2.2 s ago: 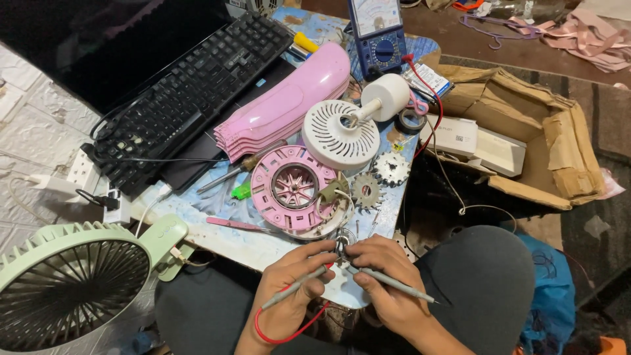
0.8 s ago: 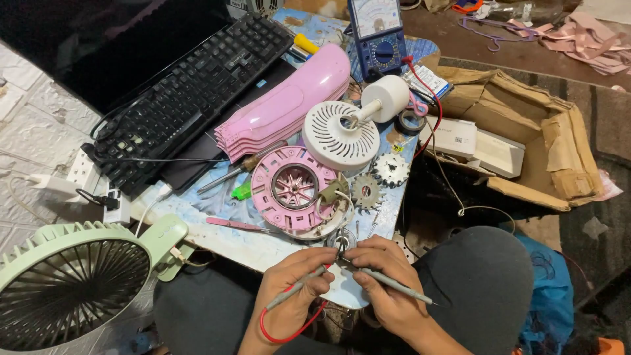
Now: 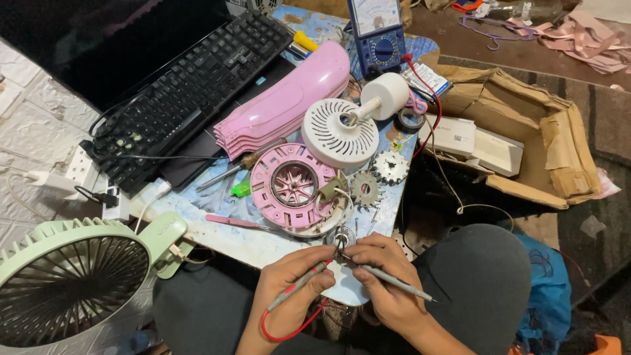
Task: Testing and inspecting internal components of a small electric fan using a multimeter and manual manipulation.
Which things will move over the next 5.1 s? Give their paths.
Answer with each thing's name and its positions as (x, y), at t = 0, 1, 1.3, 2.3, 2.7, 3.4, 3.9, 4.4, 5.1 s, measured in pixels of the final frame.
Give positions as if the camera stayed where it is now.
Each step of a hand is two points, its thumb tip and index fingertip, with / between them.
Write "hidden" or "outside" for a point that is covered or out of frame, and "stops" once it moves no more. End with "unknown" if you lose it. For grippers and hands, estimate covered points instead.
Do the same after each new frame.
grey multimeter probe with red lead: (297, 286) (295, 285) (294, 293) (327, 312) (329, 313) (329, 311) (331, 324) (363, 310) (414, 301)
grey multimeter probe with black lead: (392, 281) (393, 281) (395, 283) (403, 282) (392, 282) (389, 277) (439, 289) (413, 309) (539, 284)
left hand: (333, 275)/(334, 251) (332, 272)/(335, 252) (329, 281)/(336, 258) (344, 284)/(338, 274) (345, 283)/(341, 276) (344, 282)/(340, 274) (344, 295)/(347, 287) (376, 295)/(375, 273) (341, 277)/(351, 279)
right hand: (359, 270)/(350, 259) (359, 271)/(351, 259) (359, 273)/(352, 259) (371, 271)/(365, 264) (356, 270)/(353, 263) (353, 265)/(351, 258) (406, 267)/(395, 258) (365, 314)/(380, 289) (551, 263)/(507, 291)

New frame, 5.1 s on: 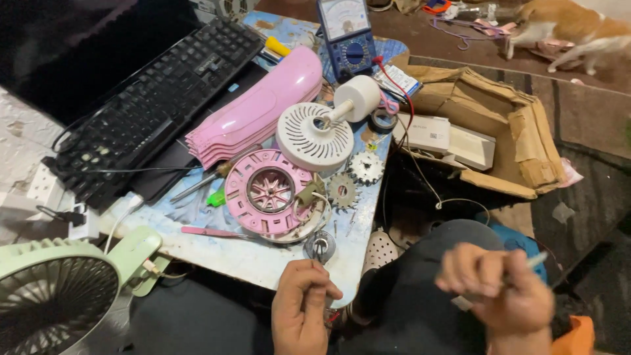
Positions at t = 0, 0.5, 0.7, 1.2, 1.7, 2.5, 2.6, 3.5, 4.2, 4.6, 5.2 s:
grey multimeter probe with red lead: (392, 301) (429, 292) (414, 282) (388, 286) (380, 282) (375, 286) (370, 285) (384, 298) (362, 298) (351, 298) (326, 308)
grey multimeter probe with black lead: (508, 276) (431, 329) hidden hidden hidden (385, 309) (382, 307) (404, 318) outside (418, 293) (403, 305)
off-white power plug with cord: hidden hidden hidden (442, 259) (449, 263) (407, 293) (405, 291) (416, 301) (407, 301) (382, 281) (362, 299)
left hand: (318, 283)/(329, 284) (471, 314)/(444, 313) (446, 289)/(450, 319) (418, 286)/(414, 328) (403, 284)/(400, 305) (413, 306)/(420, 278) (408, 304)/(415, 278) (429, 326)/(424, 297) (406, 307)/(412, 303) (369, 289)/(378, 265) (347, 297)/(359, 269)
right hand: (518, 255)/(479, 284) (434, 344)/outside (474, 325)/(442, 311) (431, 260)/(441, 258) (456, 252)/(453, 251) (424, 289)/(422, 279) (420, 289)/(418, 279) (407, 312)/(397, 327) outside (393, 294)/(393, 294) (378, 302)/(377, 301)

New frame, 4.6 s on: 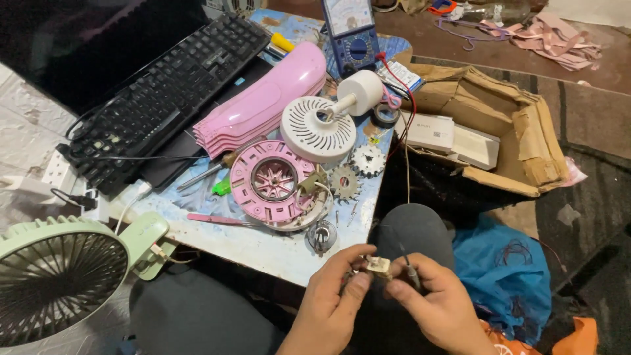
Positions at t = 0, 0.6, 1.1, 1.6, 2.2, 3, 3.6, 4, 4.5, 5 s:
grey multimeter probe with red lead: (347, 279) (323, 288) (304, 296) (301, 292) (302, 289) (305, 286) stops
grey multimeter probe with black lead: (414, 279) (399, 289) (392, 295) (399, 254) (382, 256) (386, 252) (387, 251) (387, 250) (390, 252) (382, 257)
off-white power plug with cord: (379, 265) (359, 282) (341, 291) (334, 286) (335, 281) stops
left hand: (364, 269)/(375, 249) (344, 278)/(356, 253) (325, 281)/(330, 288) (322, 276)/(326, 279) stops
right hand: (390, 279)/(390, 280) (374, 286)/(374, 285) (368, 289)/(366, 285) (407, 255)/(389, 246) (353, 254)/(357, 252) (357, 245)/(359, 252) (359, 244)/(359, 251) (358, 244)/(359, 249) (361, 248)/(364, 251) (352, 250)/(356, 256)

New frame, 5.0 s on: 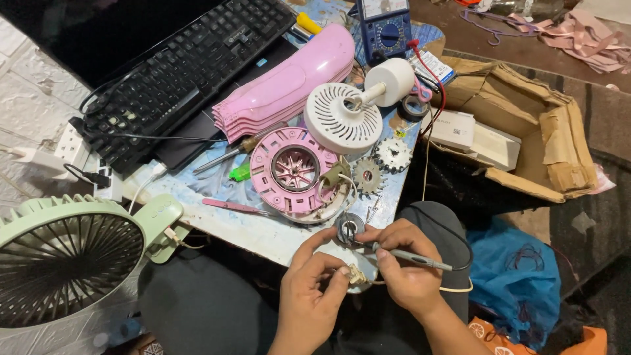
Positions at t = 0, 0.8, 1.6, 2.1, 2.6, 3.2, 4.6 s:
grey multimeter probe with black lead: (411, 257) (410, 261) (416, 261) (403, 281) (408, 265) (400, 271) (402, 281)
left hand: (344, 272)/(345, 276) (343, 271)/(345, 276) (342, 271)/(344, 274) (341, 267)/(345, 269) (342, 265)/(345, 270) (343, 266)/(346, 272) (343, 272)/(342, 259)
right hand: (381, 248)/(382, 253) (380, 250)/(378, 257) (395, 255)/(384, 250) (366, 279)/(371, 262) (374, 260)/(374, 247) (366, 258)/(365, 253) (357, 278)/(365, 260)

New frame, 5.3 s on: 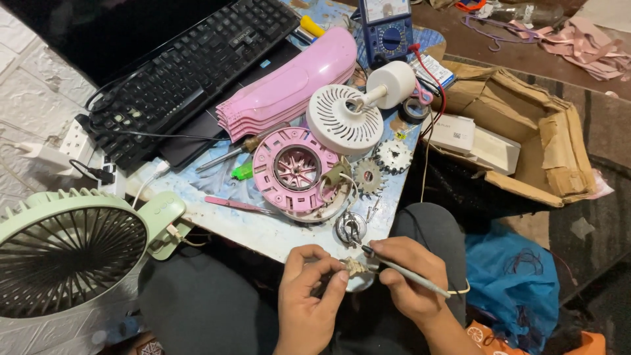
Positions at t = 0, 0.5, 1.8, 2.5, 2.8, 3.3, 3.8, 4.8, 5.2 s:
grey multimeter probe with black lead: (406, 273) (406, 268) stops
left hand: (343, 272)/(344, 271) (348, 273)/(352, 274) (356, 268)/(357, 272) (353, 267)/(357, 271) (354, 268)/(356, 271) stops
right hand: (385, 276)/(375, 246) (378, 261)/(371, 248) (379, 256)/(371, 245) (379, 255)/(372, 243) (377, 254)/(371, 243) (379, 251)/(371, 242) (380, 251)/(372, 242) stops

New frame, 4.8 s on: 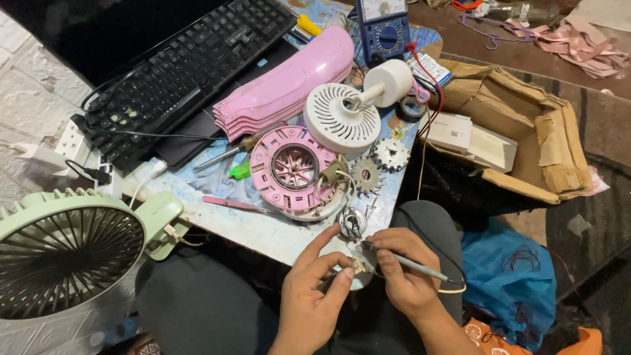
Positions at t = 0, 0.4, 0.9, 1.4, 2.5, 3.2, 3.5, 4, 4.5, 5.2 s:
grey multimeter probe with black lead: (407, 262) (408, 262) (408, 260) (405, 261) (405, 261) (407, 258) (409, 259) (402, 263) (393, 277) (397, 280)
right hand: (384, 251)/(373, 245) (383, 251)/(373, 243) (382, 247)/(373, 240) (376, 250)/(368, 241) (378, 253)/(368, 242) (381, 253)/(368, 243) (384, 256)/(371, 245) (366, 258)/(366, 248) (365, 270)/(360, 250) (370, 266)/(358, 254)

